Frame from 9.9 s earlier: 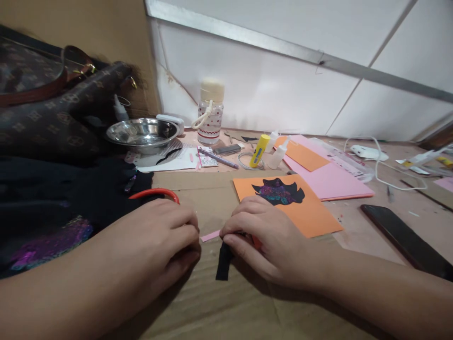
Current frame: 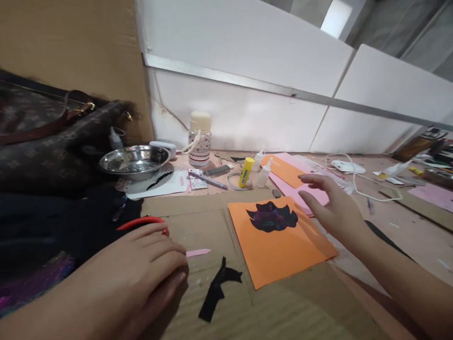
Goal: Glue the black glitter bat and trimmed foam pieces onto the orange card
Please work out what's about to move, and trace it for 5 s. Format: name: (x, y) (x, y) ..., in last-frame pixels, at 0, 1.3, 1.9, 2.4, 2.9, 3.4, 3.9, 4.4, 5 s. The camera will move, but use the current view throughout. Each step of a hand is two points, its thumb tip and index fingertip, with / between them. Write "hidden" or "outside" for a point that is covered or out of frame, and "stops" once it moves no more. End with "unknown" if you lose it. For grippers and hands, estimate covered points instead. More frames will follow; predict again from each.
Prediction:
small pink foam strip: (197, 252) (196, 252) (202, 250) (217, 249) (222, 251) (219, 257) (218, 270) (216, 284) (218, 299)
left hand: (179, 269)/(185, 273) (179, 287)/(199, 260) (187, 289)/(199, 260) (195, 309)/(213, 267) (204, 331)/(210, 311) (207, 338)/(221, 317) outside/(218, 332) unknown
right hand: (297, 192)/(298, 183) (208, 285)/(210, 278) (211, 283)/(210, 271) (206, 252)/(213, 258) (220, 240)/(223, 252) (221, 244)/(223, 259) (221, 258)/(220, 270) (212, 271)/(218, 287) (211, 281)/(219, 290)

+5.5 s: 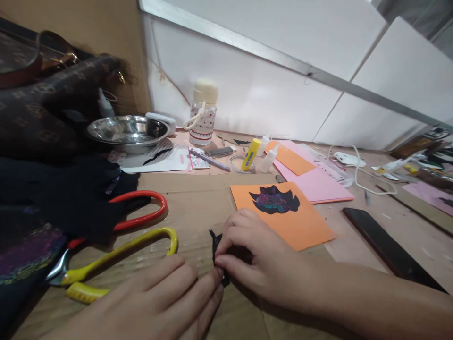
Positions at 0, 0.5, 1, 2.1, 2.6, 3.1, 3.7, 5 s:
small pink foam strip: (219, 266) (217, 258) (218, 259) (219, 260) (206, 277) (204, 271) (208, 267) (204, 263)
left hand: (208, 329)/(218, 294) (207, 325)/(219, 291) (207, 326)/(218, 297) (216, 321)/(215, 305) (191, 234)/(194, 248) (195, 252)/(204, 259) (203, 261)/(202, 261) (197, 244)/(200, 257)
right hand: (217, 255)/(221, 264) (225, 247)/(216, 246) (224, 243)/(219, 252) (222, 242)/(225, 251) (231, 314)/(212, 285) (220, 274)/(213, 276) (215, 266)/(214, 276) (260, 150)/(263, 147)

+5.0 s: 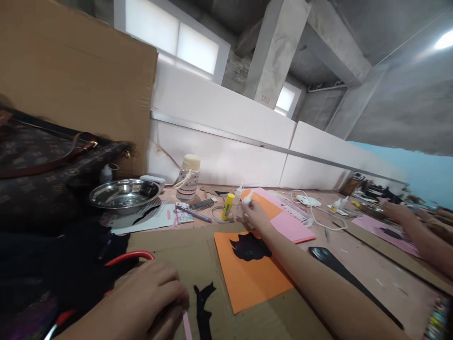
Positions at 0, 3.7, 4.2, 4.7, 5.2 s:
clear glue bottle with yellow label: (246, 205) (210, 297) (213, 297) (216, 296) (216, 295)
right hand: (235, 200)/(237, 197) (199, 339)/(194, 330) outside/(193, 330) (185, 324)/(192, 327) (185, 336)/(195, 320)

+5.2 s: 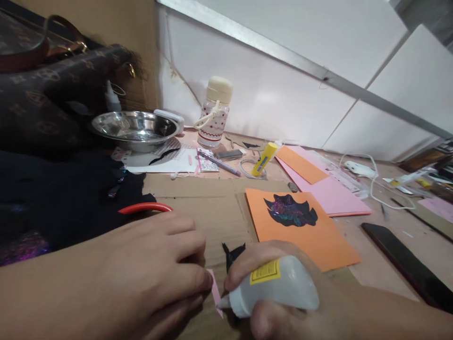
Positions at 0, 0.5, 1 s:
clear glue bottle with yellow label: (273, 288) (294, 313) (271, 291)
left hand: (210, 273)/(216, 302) (213, 279)/(209, 288) (206, 288)/(190, 302)
right hand: outside/(231, 297) (277, 322)/outside outside/(238, 313)

